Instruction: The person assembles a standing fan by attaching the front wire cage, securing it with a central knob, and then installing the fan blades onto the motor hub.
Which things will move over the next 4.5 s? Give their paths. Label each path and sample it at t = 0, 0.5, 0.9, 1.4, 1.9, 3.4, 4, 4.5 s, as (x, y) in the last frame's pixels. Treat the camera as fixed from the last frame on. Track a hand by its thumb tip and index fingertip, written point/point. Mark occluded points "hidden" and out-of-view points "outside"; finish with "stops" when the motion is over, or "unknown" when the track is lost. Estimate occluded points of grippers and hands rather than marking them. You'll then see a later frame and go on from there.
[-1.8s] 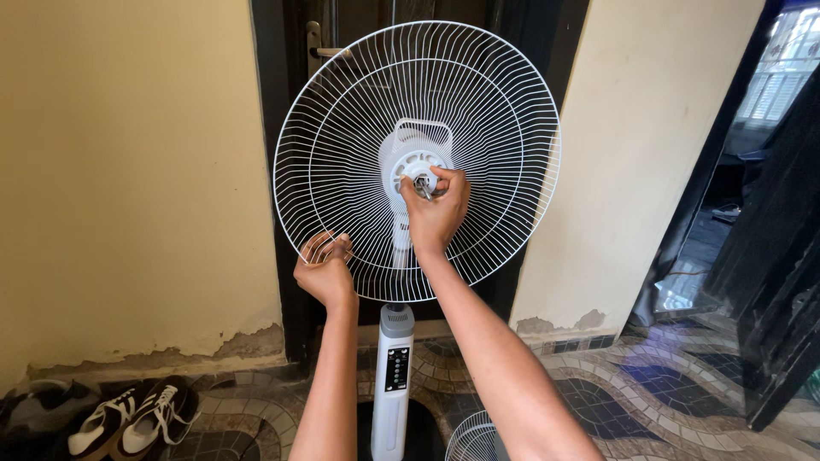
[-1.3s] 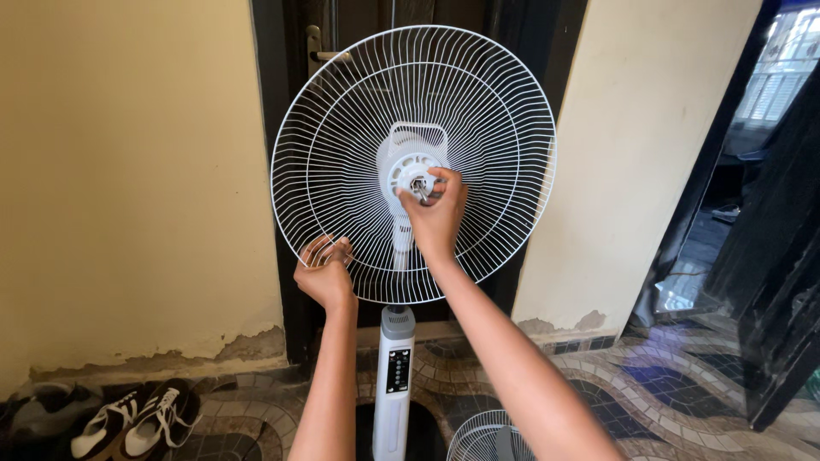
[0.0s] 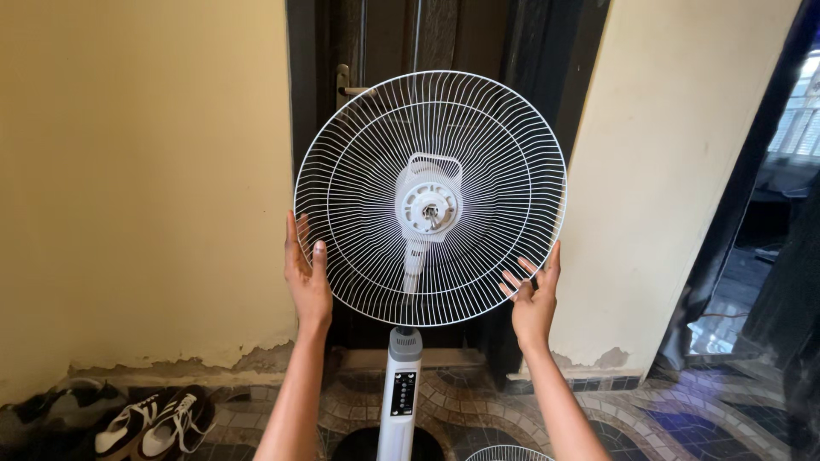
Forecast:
white plastic locking nut: (430, 210) (430, 210) (420, 213) stops
left hand: (321, 242)/(288, 214) (328, 257)/(323, 242) (331, 259)/(333, 249) stops
right hand: (529, 282)/(560, 242) (445, 256)/(458, 223) (409, 233)/(413, 201) (414, 235)/(401, 208) (405, 233)/(394, 199) (394, 219)/(422, 199) (402, 222)/(433, 192) (437, 231)/(400, 210)

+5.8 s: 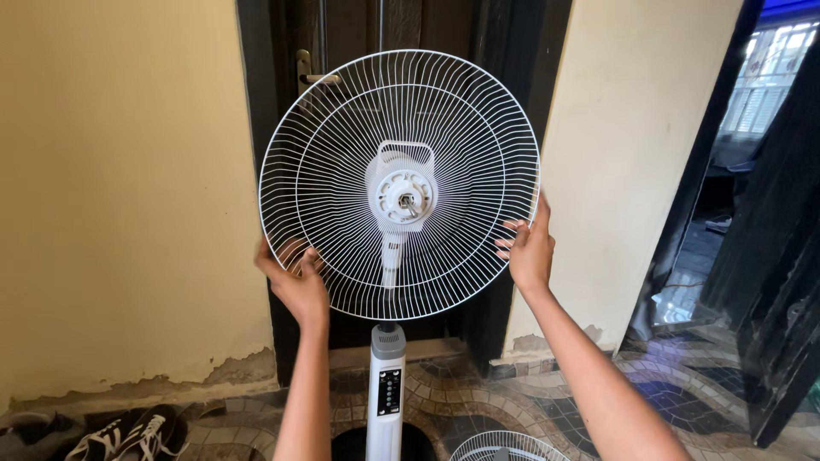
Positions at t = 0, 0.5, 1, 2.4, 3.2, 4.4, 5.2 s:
left hand: (309, 253)/(272, 234) (316, 247)/(249, 219) (305, 263)/(258, 214) (334, 256)/(248, 231) (324, 254)/(306, 244) stops
right hand: (526, 224)/(537, 191) (504, 250)/(545, 220) (508, 238)/(543, 204) (407, 225)/(387, 175) (415, 214)/(405, 173) (388, 214)/(409, 188) (412, 215)/(382, 197)

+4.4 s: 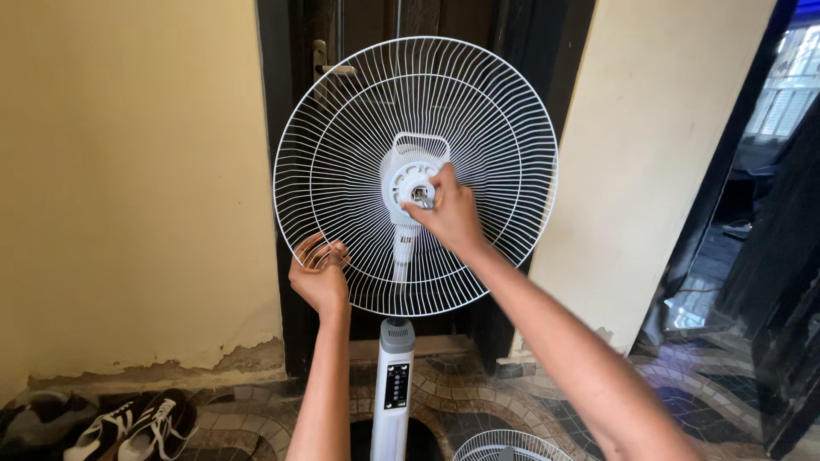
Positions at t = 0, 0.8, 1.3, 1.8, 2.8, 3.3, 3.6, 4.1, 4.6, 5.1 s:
right hand: (405, 206)/(428, 181) (430, 208)/(401, 189) (409, 219)/(424, 179) (430, 221)/(395, 199) (409, 213)/(410, 188) (413, 220)/(407, 186) (423, 223)/(411, 192) (405, 203)/(431, 183) (431, 217)/(401, 197) (435, 216)/(414, 200)

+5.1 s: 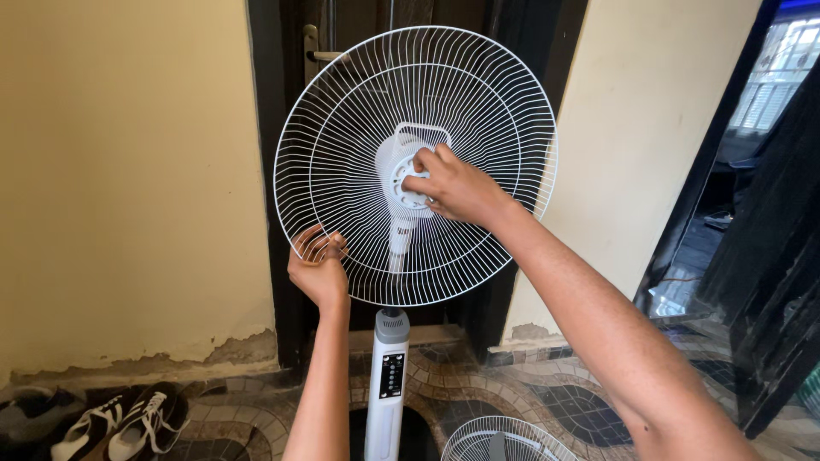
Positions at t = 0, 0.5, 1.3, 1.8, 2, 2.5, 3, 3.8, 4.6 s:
right hand: (429, 203)/(407, 187) (407, 202)/(416, 172) (399, 184)/(429, 175) (400, 190)/(435, 172) (408, 210)/(404, 173) (413, 207)/(411, 177) (410, 205)/(414, 173) stops

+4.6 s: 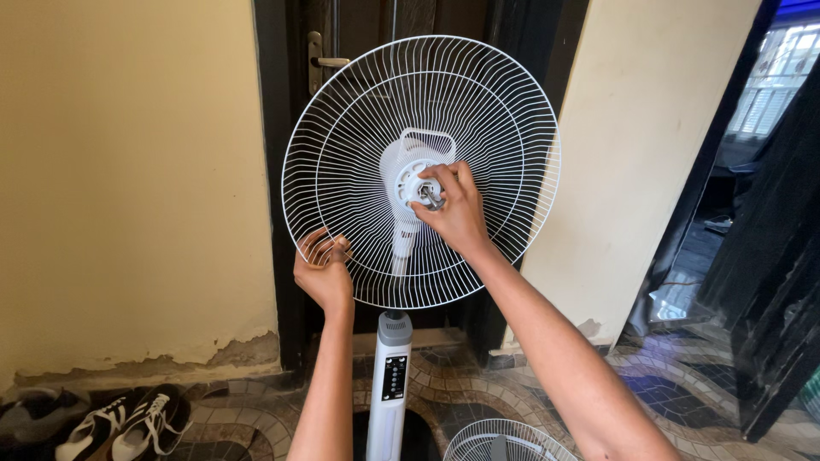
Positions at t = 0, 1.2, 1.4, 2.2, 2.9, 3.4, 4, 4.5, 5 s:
grey five-blade fan propeller: (500, 448) (500, 448) (500, 448) (500, 448) (500, 448) outside outside (626, 296) (670, 293)
left hand: (345, 239)/(325, 228) (310, 230)/(256, 220) (314, 231)/(272, 218) (357, 244)/(314, 221) (483, 424)/(506, 386) outside outside/(483, 452) (532, 388)/(542, 370) (542, 360)/(548, 320)
right hand: (413, 205)/(424, 176) (523, 240)/(552, 223) (508, 245)/(527, 223) (510, 259)/(559, 224) (537, 397)/(537, 364) outside outside (618, 339)/(621, 334) (641, 315)/(642, 312)

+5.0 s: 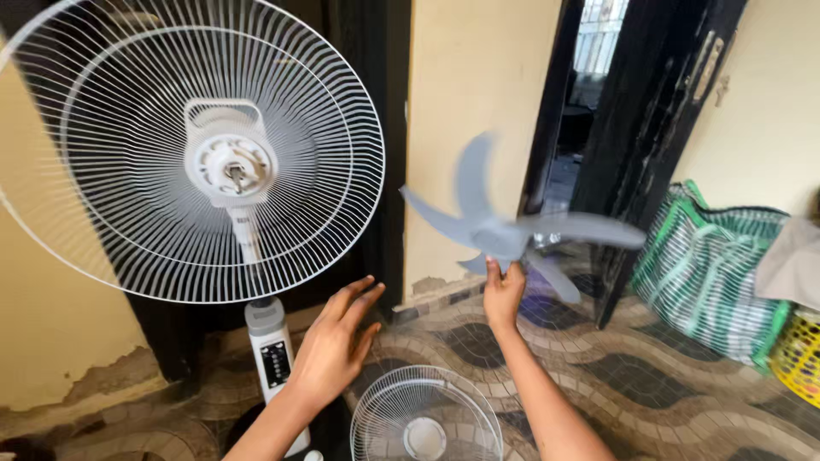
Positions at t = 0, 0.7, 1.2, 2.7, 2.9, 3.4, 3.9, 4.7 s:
grey five-blade fan propeller: (500, 238) outside (145, 432) (90, 377) (83, 380) outside (14, 266) (59, 207)
left hand: (376, 329)/(378, 288) (335, 338)/(314, 303) (292, 347)/(268, 315) (171, 315)/(146, 305) (169, 316)/(142, 306) (190, 304)/(147, 275) (177, 236)/(119, 219) (199, 236)/(170, 218)
right hand: (490, 260)/(492, 256) (367, 300)/(361, 286) (310, 349)/(300, 304) (220, 182)/(232, 175) (241, 184)/(243, 158) (299, 317)/(283, 281) (303, 232)/(311, 235) (286, 216)/(291, 219)

